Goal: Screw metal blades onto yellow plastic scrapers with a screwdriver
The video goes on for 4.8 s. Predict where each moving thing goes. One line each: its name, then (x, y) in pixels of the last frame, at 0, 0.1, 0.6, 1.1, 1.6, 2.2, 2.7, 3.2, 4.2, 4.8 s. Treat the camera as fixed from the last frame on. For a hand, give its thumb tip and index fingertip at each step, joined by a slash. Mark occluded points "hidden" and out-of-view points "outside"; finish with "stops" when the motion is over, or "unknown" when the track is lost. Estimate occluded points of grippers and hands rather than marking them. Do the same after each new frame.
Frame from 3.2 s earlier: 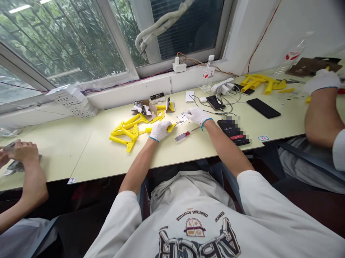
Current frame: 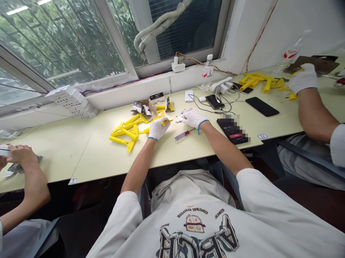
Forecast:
yellow plastic scraper: (164, 123) (163, 120) (156, 118) (161, 116) (169, 122) (168, 122) (168, 122) (166, 123) stops
left hand: (169, 123)/(169, 121) (168, 120)/(167, 119) (160, 112)/(162, 117) (166, 117)/(167, 114) (169, 121)/(171, 118) (169, 122)/(170, 119) (168, 123)/(171, 120) (168, 123)/(170, 121) (167, 124)/(168, 122) (168, 126)/(168, 124)

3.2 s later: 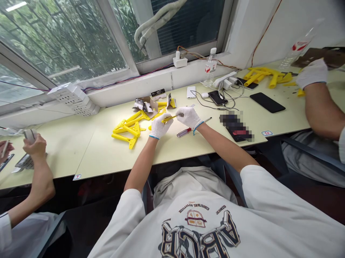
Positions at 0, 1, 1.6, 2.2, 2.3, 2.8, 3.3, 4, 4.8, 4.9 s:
right hand: (173, 116)/(175, 114) (178, 119)/(173, 118) (170, 124)/(172, 123) (172, 116)/(174, 115) (172, 115)/(174, 114) (172, 115)/(174, 113) stops

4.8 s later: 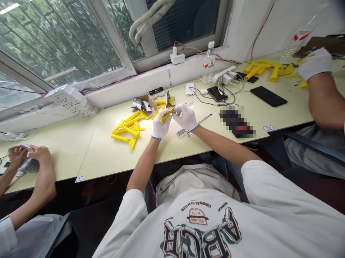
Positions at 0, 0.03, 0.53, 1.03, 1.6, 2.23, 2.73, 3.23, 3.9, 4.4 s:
yellow plastic scraper: (166, 116) (166, 116) (160, 112) (160, 113) (166, 118) (167, 118) (164, 114) (167, 115) (167, 116) (163, 122)
metal scraper blade: (167, 114) (167, 114) (160, 109) (160, 110) (167, 116) (168, 116) (165, 109) (167, 111) (167, 112) (163, 113)
left hand: (170, 116)/(169, 112) (170, 116)/(170, 112) (166, 112)/(166, 109) (164, 113)/(164, 112) (167, 118)/(168, 115) (167, 118)/(169, 115) (168, 114)/(170, 110) (170, 114)/(172, 110) (170, 115)/(172, 111) (169, 119)/(172, 122)

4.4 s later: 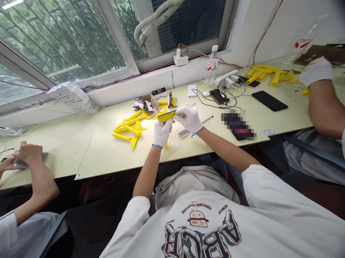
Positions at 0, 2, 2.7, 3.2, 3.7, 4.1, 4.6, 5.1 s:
yellow plastic scraper: (165, 122) (178, 138) stops
metal scraper blade: (167, 113) (173, 125) stops
screwdriver with red and purple handle: (191, 130) (200, 113) (200, 111) (198, 113) (199, 112) (198, 113) (196, 115) (194, 115)
left hand: (172, 119)/(175, 122) (181, 129)/(178, 129) stops
right hand: (174, 114)/(177, 114) (205, 111)/(210, 99) (205, 108)/(210, 99) (201, 111)/(206, 101) (204, 109)/(208, 99) (202, 110)/(206, 100) (201, 114)/(203, 105) (200, 117)/(203, 94)

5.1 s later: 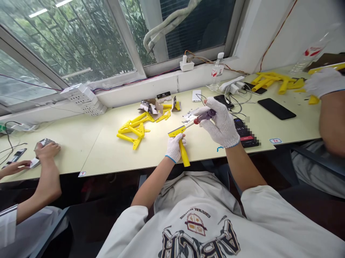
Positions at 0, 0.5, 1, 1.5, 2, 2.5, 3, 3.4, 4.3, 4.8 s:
right hand: (201, 123)/(205, 101) (207, 118)/(207, 100) (211, 114)/(213, 94) (210, 117)/(210, 100) (205, 120)/(207, 105) (204, 121)/(206, 109) (209, 119)/(205, 107) (202, 121)/(205, 110) (206, 120)/(204, 108) (206, 120)/(205, 109)

